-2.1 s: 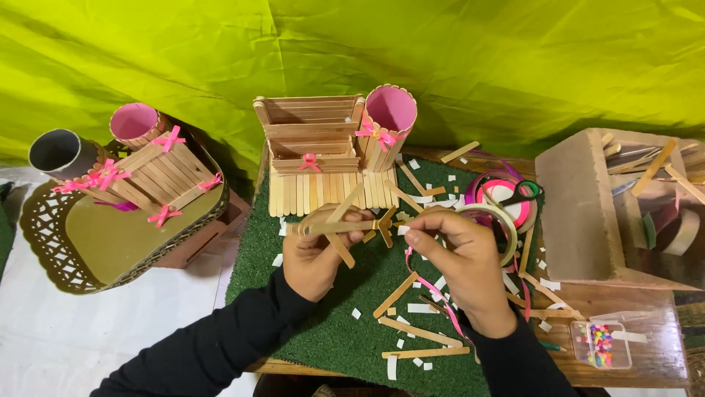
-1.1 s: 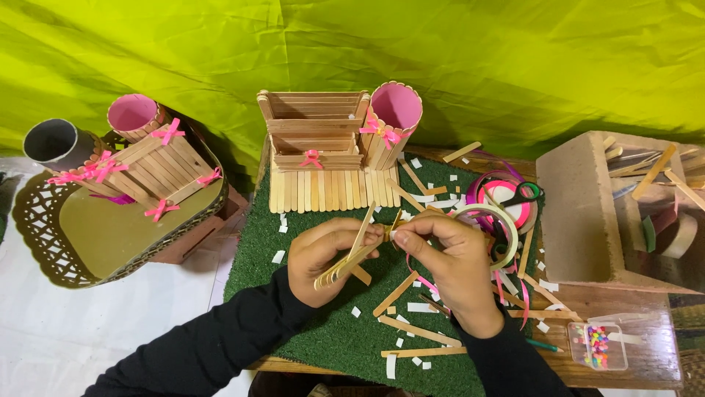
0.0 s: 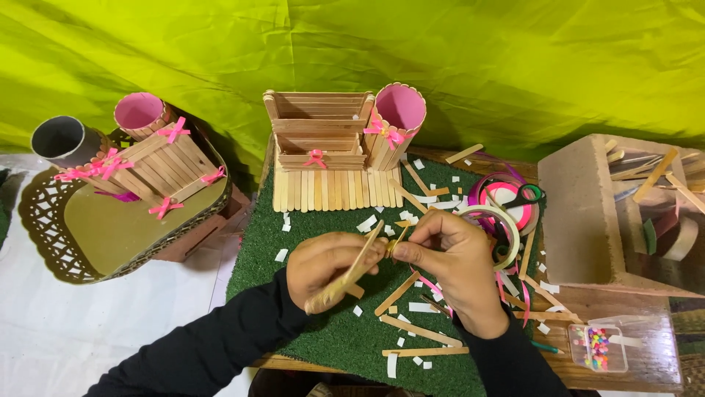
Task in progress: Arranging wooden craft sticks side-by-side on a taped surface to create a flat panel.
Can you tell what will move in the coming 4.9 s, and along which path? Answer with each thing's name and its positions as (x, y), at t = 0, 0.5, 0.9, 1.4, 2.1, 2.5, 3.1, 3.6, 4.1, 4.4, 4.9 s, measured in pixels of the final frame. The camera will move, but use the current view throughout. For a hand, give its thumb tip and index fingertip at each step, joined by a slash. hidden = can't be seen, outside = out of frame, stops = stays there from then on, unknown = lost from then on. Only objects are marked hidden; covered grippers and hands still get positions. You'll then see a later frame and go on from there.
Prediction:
craft stick airplane: (350, 272) (378, 237) (371, 239) (381, 268) (386, 272) (392, 280) (391, 283) (373, 273) (378, 276) (365, 254) (334, 191)
left hand: (364, 273)/(374, 259) (400, 239)/(401, 232) (388, 246)/(399, 238) (395, 280)/(398, 258) (398, 271)/(400, 259) (395, 270)/(404, 262) (398, 274)/(404, 263) (391, 282)/(394, 256) (393, 292)/(399, 260) (382, 255)/(394, 242) (363, 206)/(364, 195)
right hand: (390, 251)/(408, 246) (405, 244)/(425, 234) (433, 247)/(463, 237) (422, 258)/(457, 251) (421, 262)/(455, 250) (419, 267)/(453, 251) (416, 270)/(451, 255) (421, 266)/(448, 255) (423, 249)/(428, 259) (420, 247)/(429, 258) (501, 223)/(496, 236)

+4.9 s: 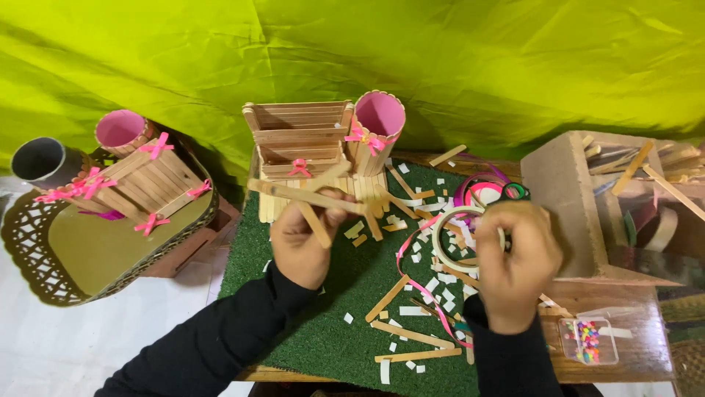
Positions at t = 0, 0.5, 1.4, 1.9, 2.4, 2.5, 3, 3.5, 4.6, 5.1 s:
craft stick airplane: (311, 198) (295, 192) (314, 180) (288, 178) (295, 178) (299, 176) (317, 182) (332, 185) (351, 194) (307, 173)
left hand: (341, 212)/(341, 201) (327, 200)/(326, 189) (330, 201)/(333, 179) (313, 195)/(314, 175) (318, 195)/(321, 176) (318, 196)/(323, 177) (335, 202)/(340, 188) (351, 209)/(355, 194) (369, 218)/(371, 204) (326, 195)/(331, 179)
right hand: (480, 221)/(475, 234) (463, 209)/(457, 203) (407, 222)/(401, 219) (425, 221)/(420, 217) (365, 244)/(362, 245) (364, 244)/(362, 244) (434, 208)/(426, 203) (422, 222)/(414, 209) (402, 240)/(434, 229) (431, 221)/(428, 206)

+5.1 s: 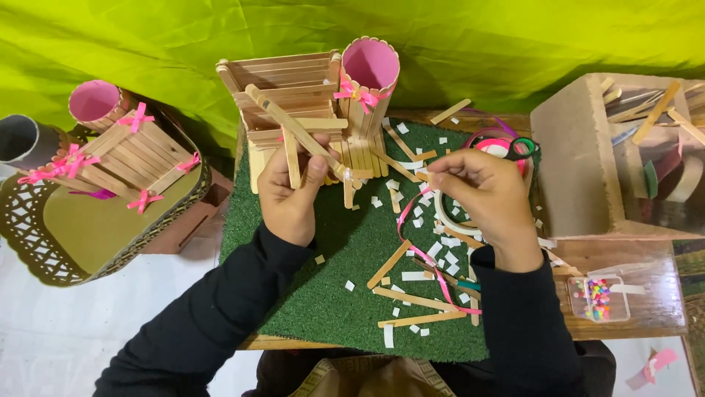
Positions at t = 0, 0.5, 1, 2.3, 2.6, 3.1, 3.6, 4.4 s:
craft stick airplane: (297, 132) (297, 130) (297, 131) (301, 130) (305, 133) (337, 139) (323, 153) (323, 156)
short craft stick piece: (425, 156) (425, 156) (425, 156) (425, 156) (415, 165) (398, 181) (402, 170) (384, 172)
left hand: (319, 155)/(324, 138) (320, 155)/(324, 138) (319, 154)/(321, 137) (323, 153)/(325, 136) (325, 155)/(328, 138) (356, 168)/(359, 154) (348, 168)/(349, 155) (349, 167)/(349, 155)
right hand: (434, 181)/(430, 165) (436, 189)/(429, 182) (450, 179)/(439, 169) (439, 159)/(439, 166) (426, 153)/(428, 147) (405, 181)/(402, 161) (417, 171)/(420, 158) (404, 169)/(416, 163)

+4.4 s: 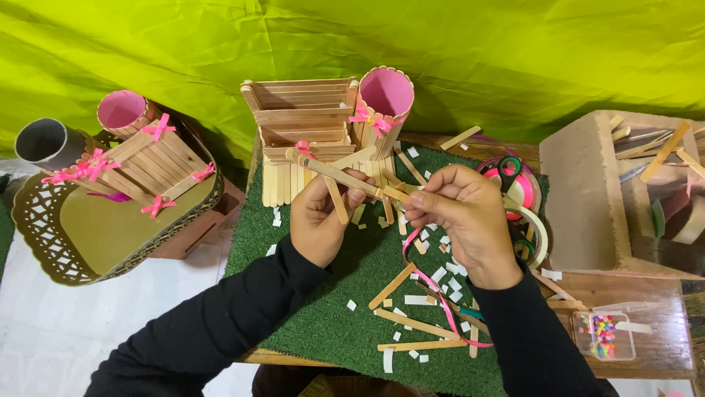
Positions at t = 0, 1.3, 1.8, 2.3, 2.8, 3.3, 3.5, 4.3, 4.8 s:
craft stick airplane: (338, 176) (348, 184) (348, 188) (341, 166) (369, 177) (373, 175) (375, 173) (369, 169) (354, 161)
left hand: (363, 188)/(363, 177) (369, 195)/(368, 183) (370, 199)/(368, 187) (361, 183)/(365, 170) (371, 188)/(381, 177) (377, 189)/(384, 185) (379, 189)/(384, 182) (378, 193)/(384, 187) (360, 178)/(369, 173)
right hand: (416, 194)/(428, 188) (409, 197)/(446, 194) (407, 198)/(441, 197) (432, 183)/(446, 176) (392, 215)/(399, 169) (384, 217)/(400, 167) (384, 215)/(409, 163) (385, 207)/(399, 156) (378, 226)/(386, 185)

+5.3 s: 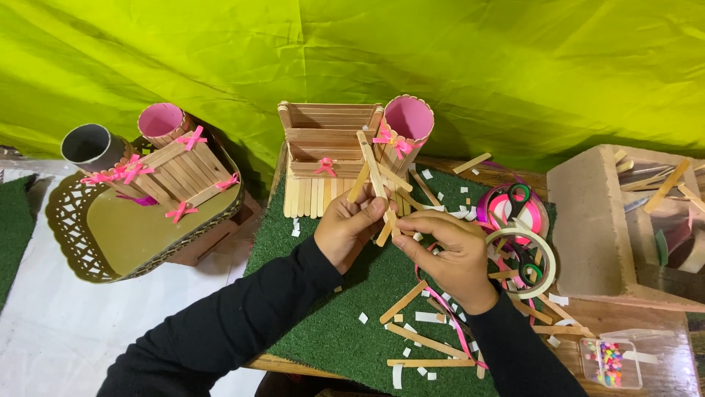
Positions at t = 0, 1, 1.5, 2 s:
craft stick airplane: (377, 181) (388, 186) (387, 199) (381, 99)
left hand: (379, 199)/(386, 194) (396, 210)/(398, 199) (406, 221)/(400, 211) (393, 209)/(398, 189)
right hand: (396, 237)/(399, 223) (406, 228)/(433, 201) (399, 227)/(432, 192) (420, 117)/(427, 86)

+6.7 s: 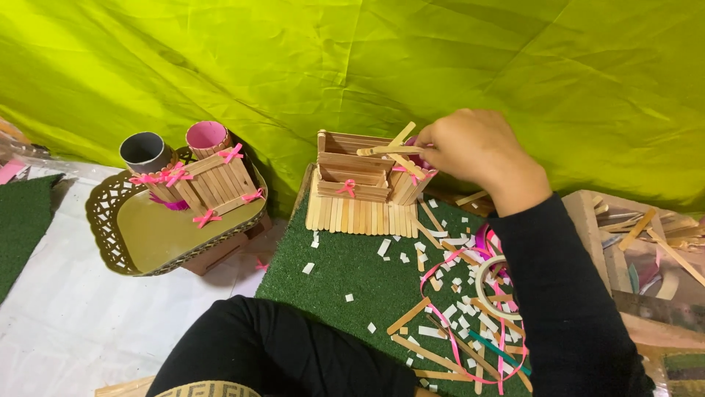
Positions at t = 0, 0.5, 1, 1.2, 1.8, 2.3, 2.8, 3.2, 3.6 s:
white tape roll: (504, 288) (504, 288) (504, 288) (504, 288) (544, 330) (563, 349) (544, 292) hidden hidden
loose pink ribbon: (439, 313) (439, 313) (439, 313) (439, 313) (439, 313) (510, 353) (527, 356) (526, 349) (526, 349)
teal pencil: (496, 351) (496, 351) (496, 351) (496, 351) (496, 351) (516, 335) (553, 396) stops
right hand: (430, 155)/(426, 155) (427, 154)/(421, 153) (479, 154)/(480, 132) (544, 243)/(549, 225) (541, 351)/(545, 334) (552, 376)/(561, 366) (534, 308)/(548, 296) (510, 281)/(504, 259) (504, 281)/(502, 272)

